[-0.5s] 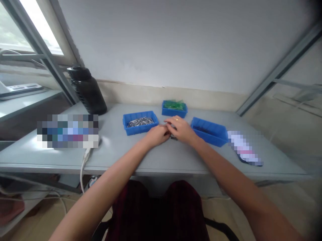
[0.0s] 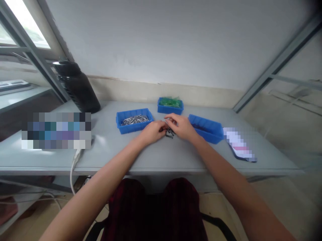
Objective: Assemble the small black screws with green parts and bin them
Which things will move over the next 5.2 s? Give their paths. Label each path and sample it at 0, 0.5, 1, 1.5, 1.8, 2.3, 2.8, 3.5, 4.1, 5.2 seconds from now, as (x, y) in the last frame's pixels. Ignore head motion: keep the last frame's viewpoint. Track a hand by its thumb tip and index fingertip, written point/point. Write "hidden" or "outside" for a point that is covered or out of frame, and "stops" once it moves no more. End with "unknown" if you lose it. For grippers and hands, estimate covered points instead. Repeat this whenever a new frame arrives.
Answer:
left hand: (164, 131)/(166, 132) (164, 131)/(166, 133) (164, 131)/(166, 133) (164, 132)/(166, 133) (164, 132)/(166, 133) (165, 132)/(166, 133) (165, 131)/(166, 133) (163, 119)/(166, 117) (168, 121)/(166, 115) (165, 126)/(165, 126)
right hand: (168, 120)/(163, 120) (167, 121)/(163, 122) (167, 121)/(164, 122) (167, 122)/(164, 123) (167, 122)/(164, 123) (167, 122)/(164, 123) (167, 122)/(164, 123) (168, 119)/(165, 120) (169, 117)/(168, 118) (170, 111)/(165, 108)

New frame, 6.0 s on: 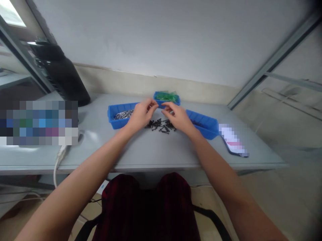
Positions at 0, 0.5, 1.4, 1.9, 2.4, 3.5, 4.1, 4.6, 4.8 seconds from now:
left hand: (157, 106)/(157, 108) (160, 111)/(159, 113) stops

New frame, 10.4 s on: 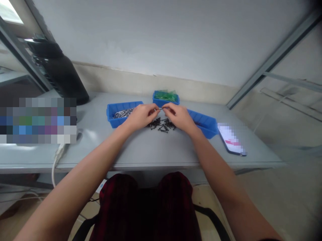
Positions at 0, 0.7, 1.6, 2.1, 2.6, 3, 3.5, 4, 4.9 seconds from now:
small black screw: (161, 108) (161, 108) (161, 108) (161, 108) (163, 106) (163, 107) (177, 105) (202, 121) hidden
left hand: (158, 112)/(158, 114) (158, 112)/(158, 114) (158, 112)/(158, 114) (158, 112)/(158, 114) (159, 110)/(159, 113) (159, 109)/(159, 111) (162, 118)/(161, 121) (157, 126)/(159, 128) (159, 128)/(162, 129)
right hand: (164, 110)/(160, 109) (164, 110)/(160, 109) (164, 110)/(161, 109) (164, 110)/(160, 109) (164, 108)/(162, 108) (165, 109)/(162, 108) (178, 109)/(177, 108) (202, 122)/(203, 124) (192, 116)/(189, 113)

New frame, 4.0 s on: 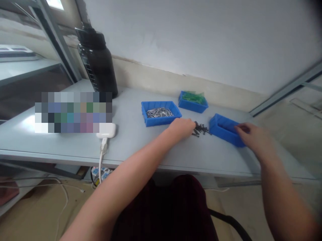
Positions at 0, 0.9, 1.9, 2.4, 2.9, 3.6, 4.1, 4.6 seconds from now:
left hand: (189, 128)/(189, 130) (191, 130)/(191, 131) (192, 127)/(191, 127) (199, 121)/(197, 122) (204, 116)/(202, 119) (208, 120)/(204, 122) stops
right hand: (236, 128)/(235, 130) (232, 122)/(227, 118) (192, 141)/(196, 140) (194, 133)/(193, 134) (202, 123)/(200, 117) (205, 123)/(201, 125) stops

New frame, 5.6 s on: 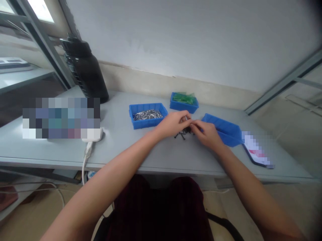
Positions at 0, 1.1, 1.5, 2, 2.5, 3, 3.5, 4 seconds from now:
left hand: (193, 121)/(190, 124) (193, 121)/(189, 124) (193, 121)/(190, 124) (192, 121)/(189, 124) (193, 126)/(191, 129) (181, 134)/(181, 133) (183, 126)/(183, 129) (185, 120)/(185, 120)
right hand: (191, 125)/(188, 128) (191, 125)/(188, 128) (191, 125)/(188, 128) (192, 125)/(189, 128) (195, 123)/(191, 125) (221, 119)/(218, 119) (190, 115)/(184, 115) (190, 119)/(184, 119)

